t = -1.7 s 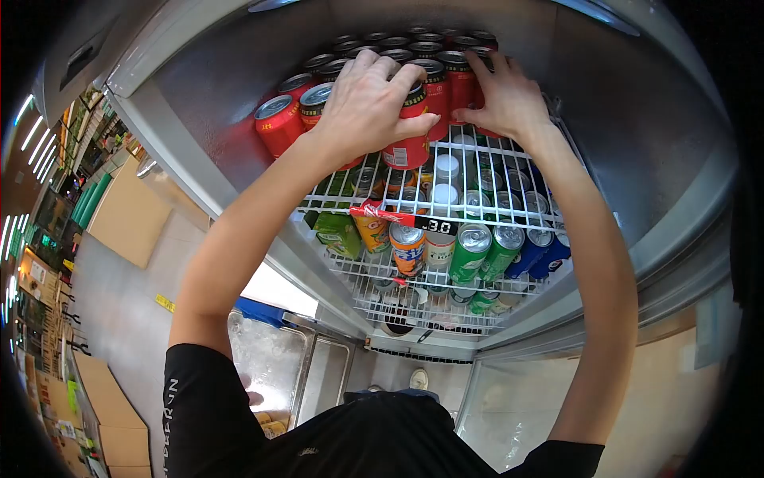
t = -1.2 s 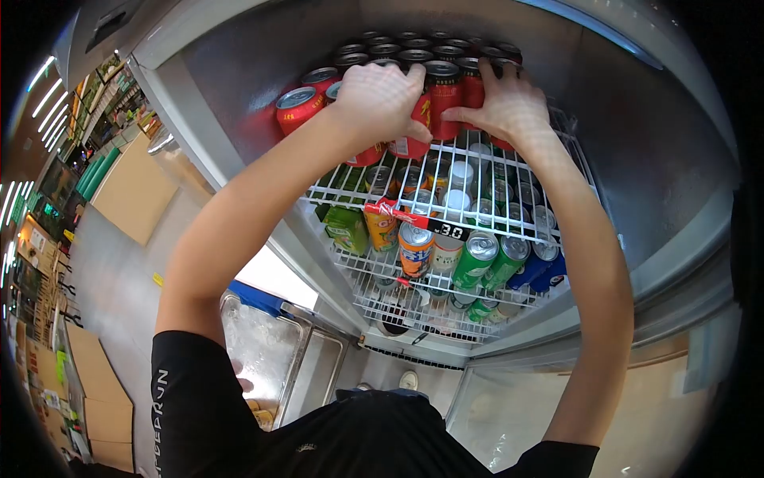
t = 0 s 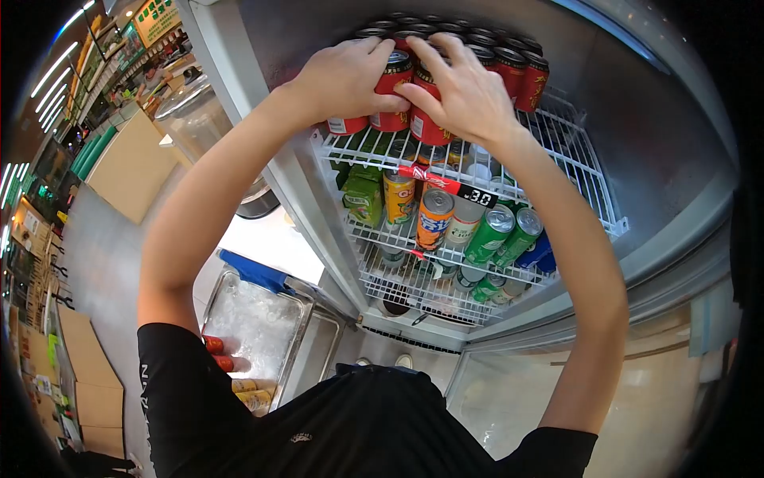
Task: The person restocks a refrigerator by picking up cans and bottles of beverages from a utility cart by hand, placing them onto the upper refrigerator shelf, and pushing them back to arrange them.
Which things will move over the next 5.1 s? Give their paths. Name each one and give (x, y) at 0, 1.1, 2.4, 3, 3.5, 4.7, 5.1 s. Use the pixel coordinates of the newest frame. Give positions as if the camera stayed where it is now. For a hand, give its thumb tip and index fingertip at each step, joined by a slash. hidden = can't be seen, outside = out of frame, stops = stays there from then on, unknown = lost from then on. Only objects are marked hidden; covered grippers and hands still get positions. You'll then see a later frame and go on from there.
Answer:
red herbal tea can: (392, 93) (374, 111) stops
red herbal tea can: (429, 110) (391, 75) hidden hidden hidden hidden hidden
red herbal tea can: hidden hidden (198, 344) (207, 343) (283, 297) (474, 106) (442, 104)
left hand: (402, 102)/(392, 42) (387, 112)/(375, 57) (255, 340)/(252, 334) (219, 356)/(194, 351) (283, 318)/(266, 292) (217, 332)/(208, 323) (212, 341)/(196, 334)
right hand: (409, 79)/(422, 40) (517, 85)/(519, 67) (504, 160)/(508, 142) (466, 201)/(475, 177) (350, 320)/(334, 262) (466, 113)/(478, 90) (448, 133)/(453, 117)

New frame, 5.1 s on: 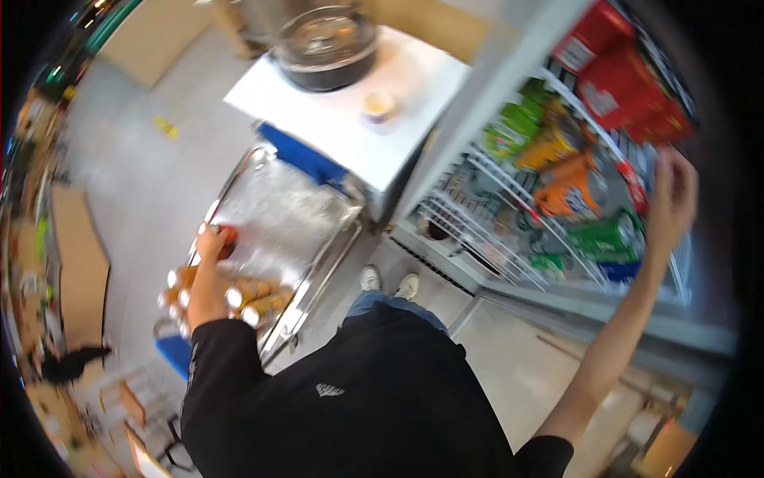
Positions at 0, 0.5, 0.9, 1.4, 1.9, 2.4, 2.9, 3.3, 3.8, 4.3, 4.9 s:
red herbal tea can: (223, 240) (237, 221) (398, 209) (716, 207) (663, 156) (675, 153) (682, 154) (680, 152) (685, 159) (692, 168) (684, 159)
red herbal tea can: (220, 259) (220, 259) (220, 259) (220, 259) (220, 259) (219, 252) (278, 197) (725, 272) (693, 188) (675, 159) (652, 129)
left hand: (226, 232)/(207, 221) (242, 225)/(228, 208) (410, 256)/(422, 181) (401, 208)/(397, 151) (238, 229)/(225, 215) (220, 249)/(207, 244) (261, 209)/(238, 174) (665, 234)/(713, 153) (691, 196)/(716, 154) (669, 176)/(710, 152) (619, 224)/(650, 203)
right hand: (658, 156)/(664, 144) (639, 157)/(651, 136) (567, 286)/(615, 222) (697, 176)/(729, 193) (678, 171)/(689, 156) (658, 175)/(686, 166) (657, 176)/(692, 172) (658, 179)/(691, 176) (663, 191)/(701, 181) (662, 193)/(707, 180) (657, 182)/(686, 175)

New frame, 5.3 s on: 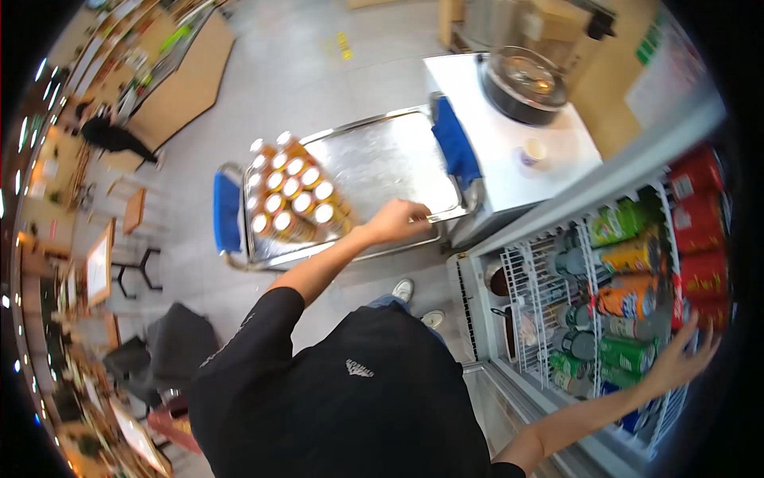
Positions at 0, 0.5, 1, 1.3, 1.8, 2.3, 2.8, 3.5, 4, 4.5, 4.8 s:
tall gold beer can: (335, 219) (336, 218) (408, 241) (494, 289) hidden hidden hidden hidden hidden hidden hidden
tall gold beer can: hidden hidden hidden hidden (332, 203) (334, 203) (343, 209) (610, 364) hidden hidden hidden
left hand: (425, 227)/(426, 215) (341, 216)/(318, 194) (401, 255)/(397, 220) (453, 287)/(470, 225) (333, 205)/(328, 173) (323, 208)/(327, 180) (335, 219)/(341, 189) (559, 353)/(623, 299) (609, 386)/(662, 354) (470, 213)/(473, 202) (436, 209)/(437, 202)
right hand: (695, 314)/(710, 321) (626, 339)/(637, 333) (459, 302)/(485, 264) (474, 310)/(517, 274) unknown

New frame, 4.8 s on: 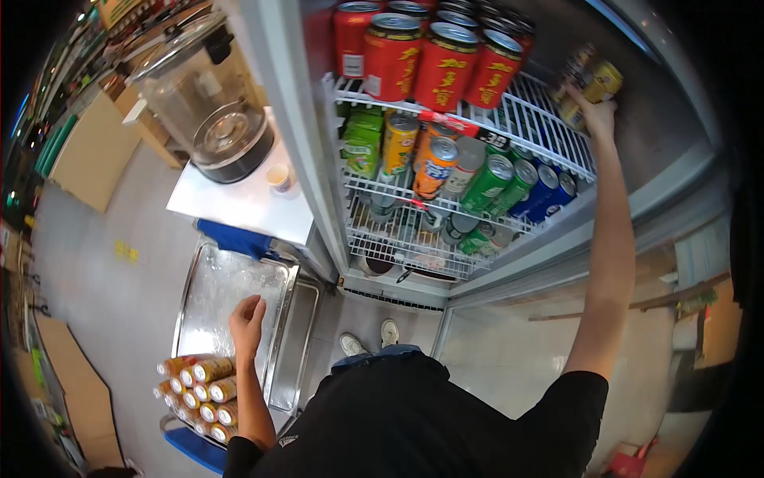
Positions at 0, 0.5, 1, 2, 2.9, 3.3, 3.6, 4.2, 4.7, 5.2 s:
tall gold beer can: (591, 94) hidden hidden (603, 74) stops
tall gold beer can: (212, 370) (212, 370) (210, 367) (583, 136) (597, 104) (597, 102) (586, 77) stops
tall gold beer can: hidden hidden hidden (224, 396) (224, 387) (226, 387) (246, 353) (587, 179) (619, 124) (606, 119)
left hand: (263, 303)/(261, 297) (236, 330)/(224, 325) (206, 366)/(197, 356) (326, 291)/(298, 237) (224, 395)/(209, 380) (232, 394)/(215, 381) (249, 365)/(224, 347) (365, 295)/(319, 225) (250, 314)/(235, 298) (227, 388)/(204, 378)
right hand: (568, 89)/(600, 96) (585, 85)/(604, 74) (585, 100)/(600, 79) (534, 151)/(595, 128) (583, 99)/(627, 104) (580, 106)/(618, 107) (532, 176)/(557, 148) (507, 196)/(562, 163) (594, 105)/(632, 121) (598, 136)/(606, 135)

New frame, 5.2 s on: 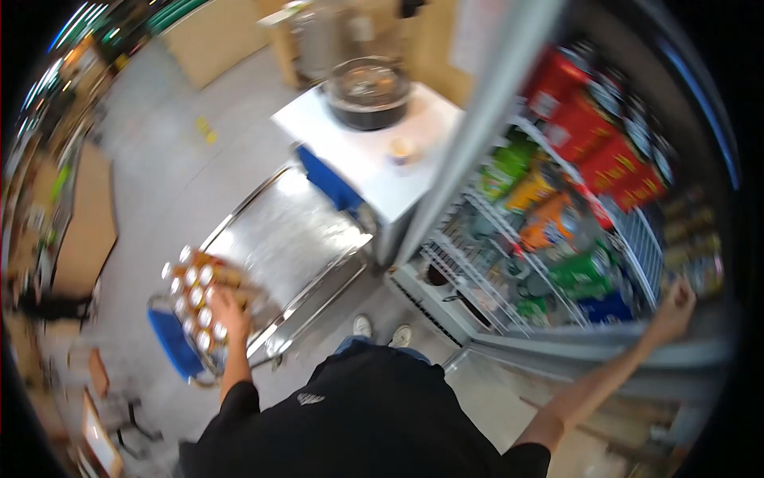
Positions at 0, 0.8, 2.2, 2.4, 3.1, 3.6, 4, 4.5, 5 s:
tall gold beer can: (695, 275) hidden (698, 249) stops
tall gold beer can: hidden (216, 277) (249, 264) (345, 274) (700, 302) (697, 278) stops
tall gold beer can: hidden hidden hidden hidden hidden hidden (239, 330) (268, 309) (454, 320)
left hand: (240, 306)/(225, 286) (228, 295)/(200, 285) (249, 266)/(222, 250) (334, 285)/(311, 251) (364, 285)/(361, 263) (242, 320)/(222, 300) (227, 328)/(221, 312) (254, 318)/(247, 296) (466, 345)/(492, 294)
right hand: (679, 282)/(685, 284) (680, 271)/(686, 279) (656, 297)/(676, 300) (504, 329)/(522, 298) (698, 278)/(712, 311) (689, 262)/(709, 293) (666, 275)/(673, 277) (671, 264)/(677, 265) (471, 349)/(510, 291)

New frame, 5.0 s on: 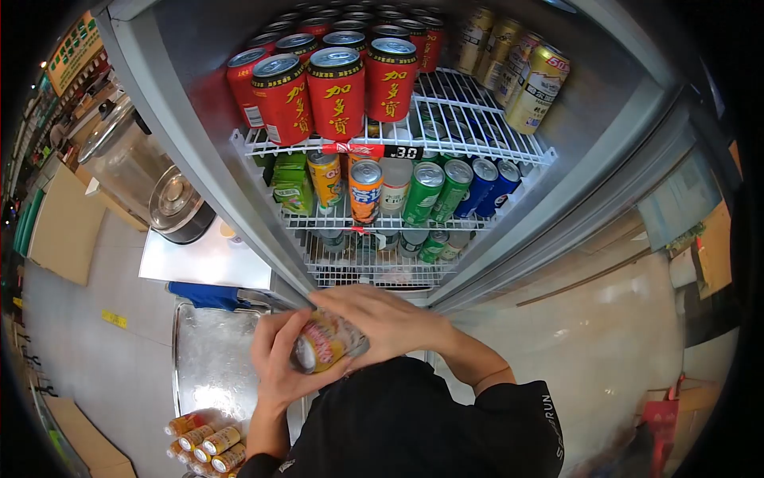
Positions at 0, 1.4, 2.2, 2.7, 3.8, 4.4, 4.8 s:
tall gold beer can: (328, 341) (557, 107) (559, 101) stops
tall gold beer can: hidden (217, 441) (217, 441) (221, 440) (508, 84) (487, 79) (487, 69)
left hand: (339, 358)/(302, 313) (295, 354)/(286, 339) (244, 416)/(229, 415) (218, 442)/(201, 435) (210, 403)/(190, 397) (228, 463)/(207, 458) (231, 462)/(206, 459)
right hand: (347, 357)/(321, 295) (526, 124)/(572, 116) (472, 182)/(502, 164) (415, 216)/(429, 187) (475, 80)/(542, 70) (478, 105)/(530, 81) (453, 112)/(468, 95)

